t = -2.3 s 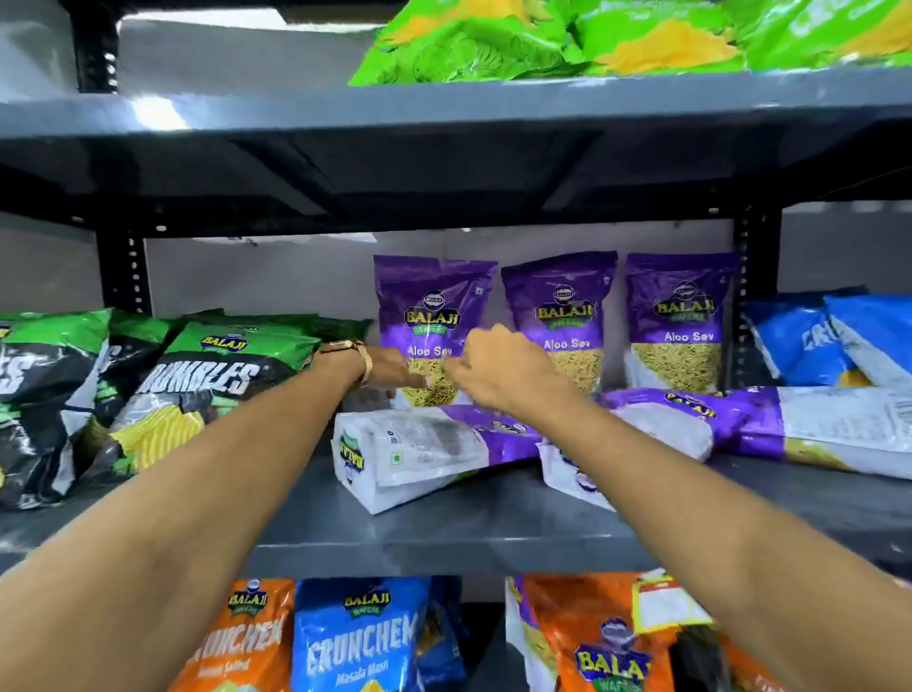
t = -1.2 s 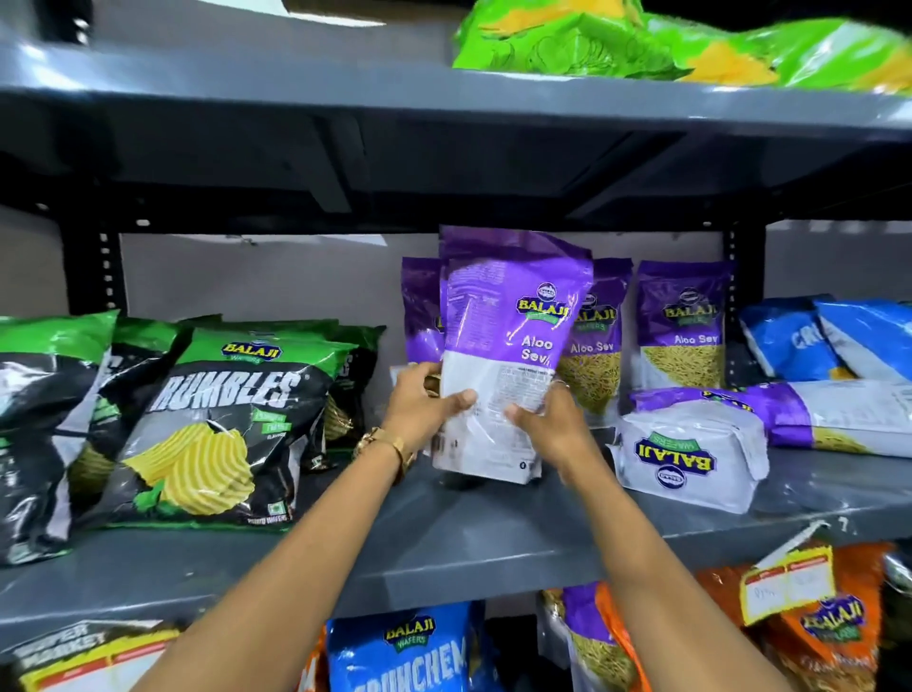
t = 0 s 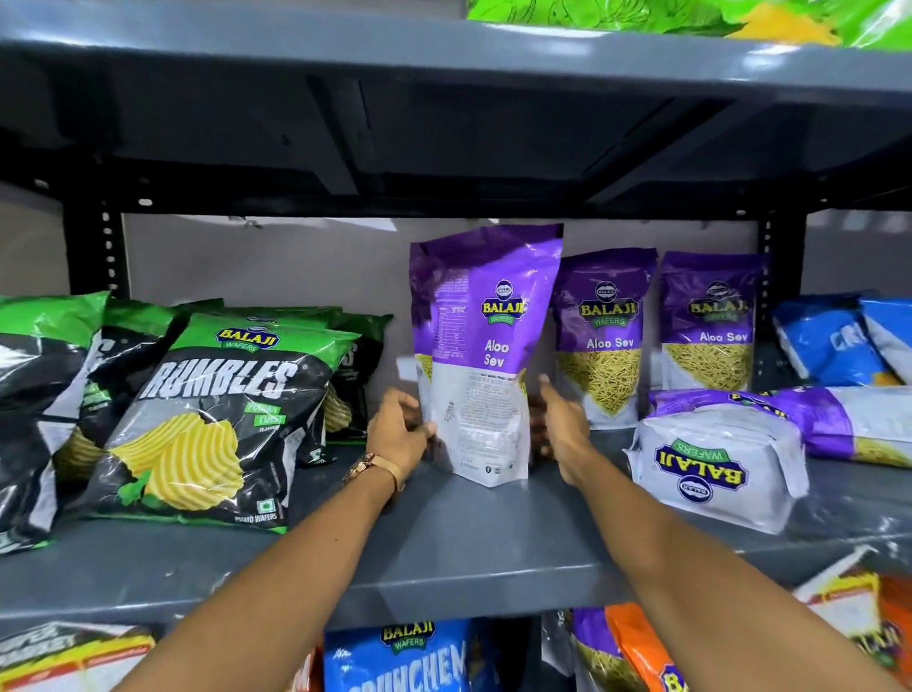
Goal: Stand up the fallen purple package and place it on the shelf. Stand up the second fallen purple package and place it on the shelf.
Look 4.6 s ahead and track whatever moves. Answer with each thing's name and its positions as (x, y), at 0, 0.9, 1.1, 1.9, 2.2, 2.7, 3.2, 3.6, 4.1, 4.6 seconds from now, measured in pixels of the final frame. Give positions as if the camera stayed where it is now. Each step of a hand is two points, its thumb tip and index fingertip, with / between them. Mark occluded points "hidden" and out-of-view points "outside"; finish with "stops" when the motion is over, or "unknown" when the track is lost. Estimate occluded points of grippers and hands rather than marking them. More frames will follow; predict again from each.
purple Balaji Aloo Sev pouch: (717, 449) (717, 449) (717, 449) (717, 449) (717, 449) (717, 449) (717, 449) (716, 450) (772, 361) (674, 353)
left hand: (431, 427)/(422, 409) (457, 425)/(448, 416) (439, 418)/(442, 424) (414, 450)/(421, 454) (423, 470)/(431, 468) (422, 419)/(365, 336) (703, 382)/(687, 389) (708, 409)/(703, 444) (754, 393)/(714, 366) (691, 408)/(628, 364)
right hand: (540, 374)/(523, 407) (534, 412)/(520, 406) (531, 417)/(525, 418) (556, 445)/(552, 449) (563, 464)/(566, 464) (587, 436)/(585, 411) (814, 378)/(825, 419) (775, 392)/(755, 453) (790, 408)/(785, 369) (727, 420)/(692, 365)

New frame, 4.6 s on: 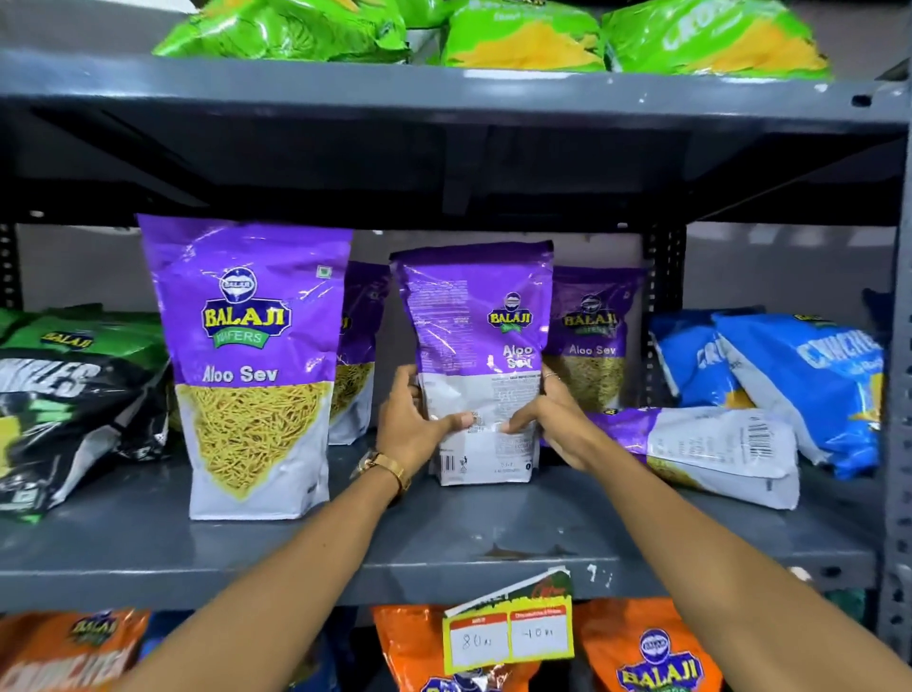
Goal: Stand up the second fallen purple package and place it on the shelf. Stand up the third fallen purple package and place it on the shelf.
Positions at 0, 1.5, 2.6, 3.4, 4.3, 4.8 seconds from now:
purple Balaji Aloo Sev pouch: (687, 451) (687, 451) (687, 451) (670, 449) (666, 380) (620, 366)
left hand: (477, 420)/(432, 374) (450, 421)/(440, 402) (455, 443)/(419, 401) (722, 449)/(726, 485) (741, 436)/(665, 387) (605, 427)/(546, 368)
right hand: (508, 434)/(499, 378) (528, 424)/(515, 407) (568, 454)/(552, 436) (687, 397)/(693, 407) (701, 342)/(707, 354) (663, 377)/(668, 372)

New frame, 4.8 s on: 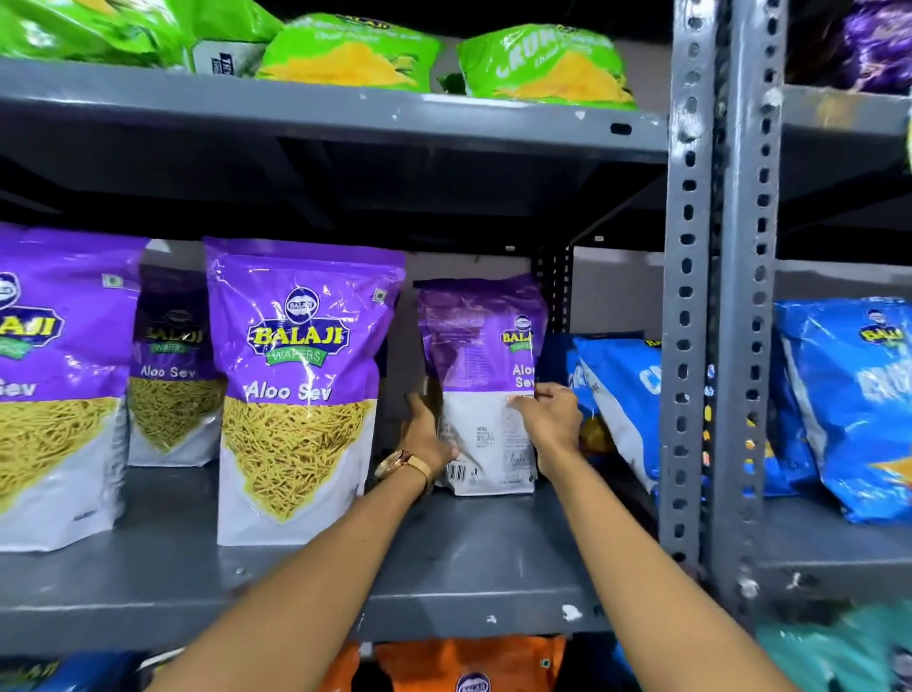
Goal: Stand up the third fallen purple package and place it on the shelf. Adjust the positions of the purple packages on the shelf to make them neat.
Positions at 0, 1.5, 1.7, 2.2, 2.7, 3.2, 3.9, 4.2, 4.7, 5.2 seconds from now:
purple Balaji Aloo Sev pouch: (298, 392) (298, 392) (298, 392) (298, 392) (298, 392) (298, 392) (298, 392) (298, 392) (283, 383) (275, 379)
purple Balaji Aloo Sev pouch: (484, 388) (483, 381) (479, 379) (483, 379) (514, 380) (518, 386) (509, 390) stops
left hand: (454, 451)/(403, 388) (457, 443)/(440, 424) (435, 439)/(412, 436) (438, 438)/(433, 455) (462, 482)/(451, 478) (460, 487)/(451, 497) (438, 492)/(436, 486) (336, 447)/(313, 390) (242, 449)/(238, 425) (238, 460)/(216, 454)
right hand: (510, 400)/(521, 395) (525, 410)/(511, 424) (529, 425)/(515, 436) (522, 410)/(508, 446) (564, 424)/(544, 460) (563, 435)/(536, 470) (570, 442)/(549, 485) (403, 444)/(407, 425) (305, 453)/(319, 452) (317, 455)/(298, 507)

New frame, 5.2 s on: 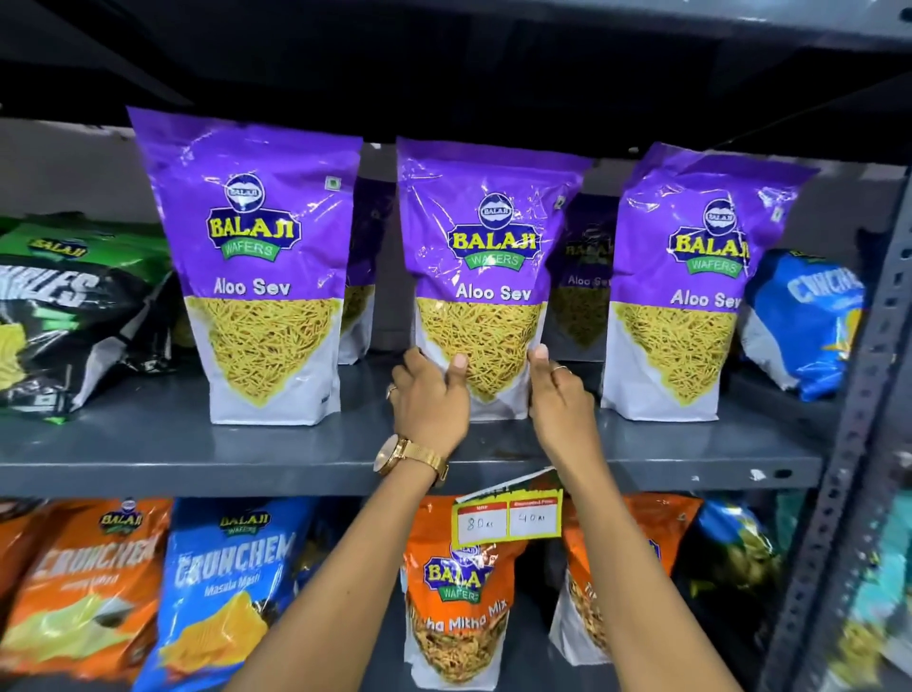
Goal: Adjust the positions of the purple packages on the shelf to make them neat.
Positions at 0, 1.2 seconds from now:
purple Balaji Aloo Sev pouch: (258, 278) (285, 278)
purple Balaji Aloo Sev pouch: (484, 282) (456, 287)
left hand: (458, 354)/(417, 350) (254, 398)/(205, 339)
right hand: (540, 349)/(527, 393) (294, 353)/(311, 355)

